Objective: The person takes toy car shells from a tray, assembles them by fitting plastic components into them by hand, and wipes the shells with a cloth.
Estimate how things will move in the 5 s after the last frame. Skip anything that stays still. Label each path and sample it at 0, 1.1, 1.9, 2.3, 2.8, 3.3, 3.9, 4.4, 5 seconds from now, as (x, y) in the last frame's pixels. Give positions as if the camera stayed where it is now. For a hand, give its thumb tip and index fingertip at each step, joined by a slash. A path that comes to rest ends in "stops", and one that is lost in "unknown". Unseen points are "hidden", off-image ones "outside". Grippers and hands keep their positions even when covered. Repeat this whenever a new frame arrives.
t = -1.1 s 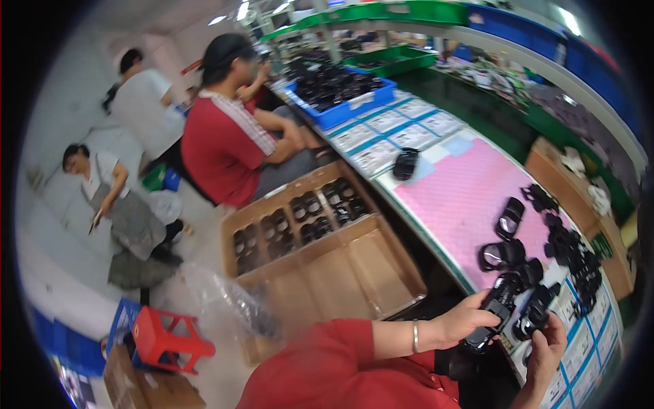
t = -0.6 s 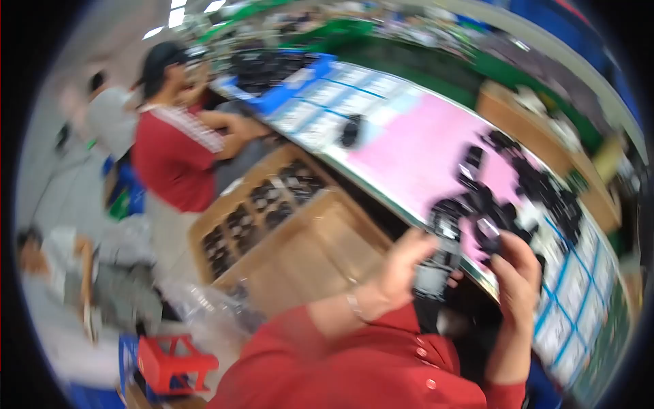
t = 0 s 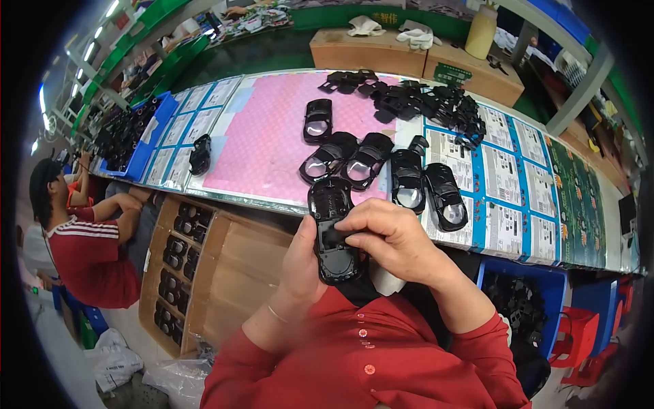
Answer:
black toy car shell: (333, 229) (359, 212) (255, 168) (221, 153) (210, 150) (189, 156) stops
pile of black plastic components: (434, 105) (434, 105) (434, 105) (434, 105) (434, 105) (434, 105) (432, 108) (434, 110) (458, 130)
left hand: (302, 214)/(345, 210) (352, 228)/(351, 197) (254, 170)/(249, 155) (223, 154)/(216, 141) (213, 153)/(208, 149) (272, 121)/(268, 110) (321, 129)/(317, 109) stops
right hand: (351, 241)/(342, 228) (363, 229)/(376, 214) (482, 205)/(480, 207) (481, 205)/(479, 209) (479, 203)/(479, 205) (476, 205)/(476, 205) (452, 95)/(448, 85) (408, 94)/(416, 84) (465, 125)/(466, 112)

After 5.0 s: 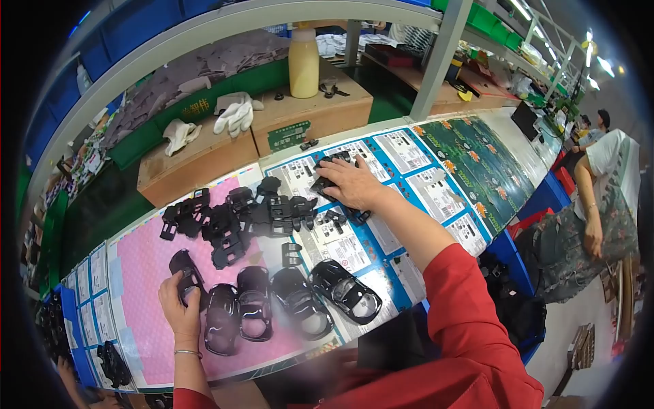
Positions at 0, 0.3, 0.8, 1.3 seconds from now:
pile of black plastic components: (322, 196) (328, 197) (350, 188) (354, 192)
right hand: (326, 191)/(320, 173) (312, 228)/(300, 203) (351, 226)/(341, 215) (372, 199)/(364, 184)

